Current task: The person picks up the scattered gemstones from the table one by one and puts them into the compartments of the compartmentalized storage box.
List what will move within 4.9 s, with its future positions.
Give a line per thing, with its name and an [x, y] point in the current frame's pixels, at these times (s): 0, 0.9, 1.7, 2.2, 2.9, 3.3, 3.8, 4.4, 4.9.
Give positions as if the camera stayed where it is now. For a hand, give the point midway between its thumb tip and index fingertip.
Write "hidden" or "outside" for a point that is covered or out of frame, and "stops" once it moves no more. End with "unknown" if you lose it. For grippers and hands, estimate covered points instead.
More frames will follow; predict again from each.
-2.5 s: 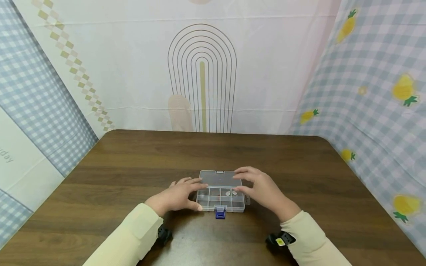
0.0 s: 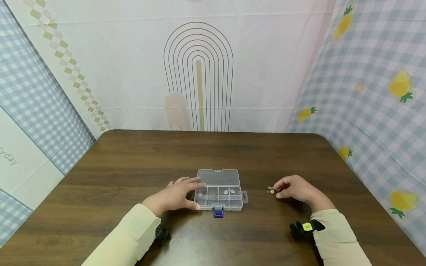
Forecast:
white round gemstone: [278, 194] [276, 193] [270, 178] [262, 174] [247, 183] [242, 189] [236, 195] [235, 200] [235, 201]
right hand: [276, 194] [278, 195] [271, 179] [263, 175] [249, 184] [244, 191] [239, 197] [236, 201] [235, 195]

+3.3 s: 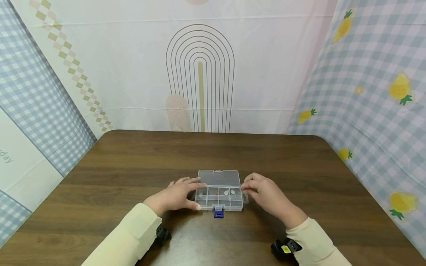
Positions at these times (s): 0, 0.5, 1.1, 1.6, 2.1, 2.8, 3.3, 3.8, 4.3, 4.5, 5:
white round gemstone: [242, 190] [236, 196] [235, 201] stops
right hand: [244, 191] [239, 197] [237, 201] [236, 196] [245, 186] [260, 180] [268, 187] [270, 191] stops

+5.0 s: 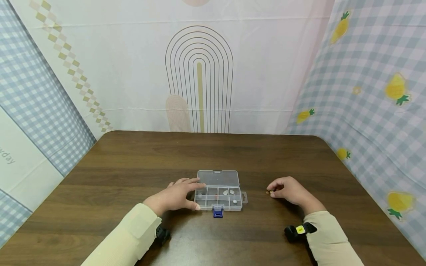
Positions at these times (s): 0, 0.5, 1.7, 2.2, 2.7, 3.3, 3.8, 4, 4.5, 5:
yellow gemstone: [271, 192] [268, 187] [241, 187] [232, 193] [227, 197] [224, 199] stops
right hand: [270, 193] [268, 188] [243, 188] [234, 196] [228, 199] [225, 201] [222, 199] [221, 197] [228, 187] [242, 181]

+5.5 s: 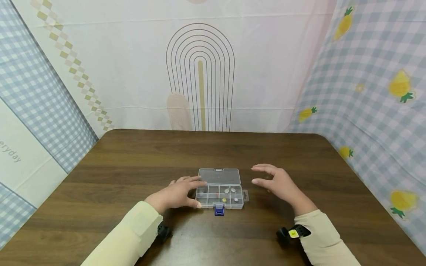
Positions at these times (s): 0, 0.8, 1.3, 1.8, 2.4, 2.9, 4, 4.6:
pale silvery gemstone: [270, 187] [270, 187] [270, 187] [270, 187] [269, 186] [269, 186] [252, 176] [240, 180]
right hand: [253, 175] [264, 180] [268, 184] [269, 186] [270, 187] [269, 187] [254, 177] [242, 181]

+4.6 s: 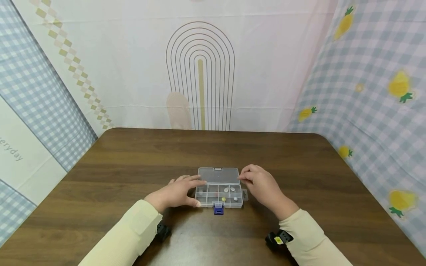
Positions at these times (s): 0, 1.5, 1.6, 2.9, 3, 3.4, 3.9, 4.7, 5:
pale silvery gemstone: [240, 179] [213, 193] [213, 194] [211, 200] stops
right hand: [242, 180] [215, 194] [215, 195] [216, 189] [218, 187] [229, 181] [242, 178] [257, 176] [261, 179]

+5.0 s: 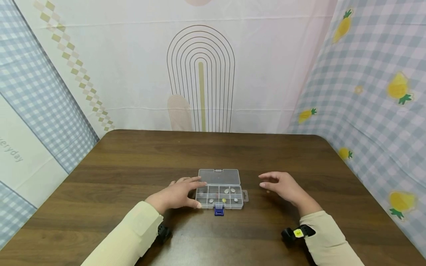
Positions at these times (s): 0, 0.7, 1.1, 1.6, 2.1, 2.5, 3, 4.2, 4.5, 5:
small orange gemstone: [268, 191] hidden hidden [267, 191] [267, 190] [266, 190] [266, 190] [259, 181] [251, 182] [237, 184]
right hand: [261, 180] [266, 187] [267, 190] [267, 191] [267, 191] [266, 191] [266, 191] [260, 181] [253, 183] [238, 185]

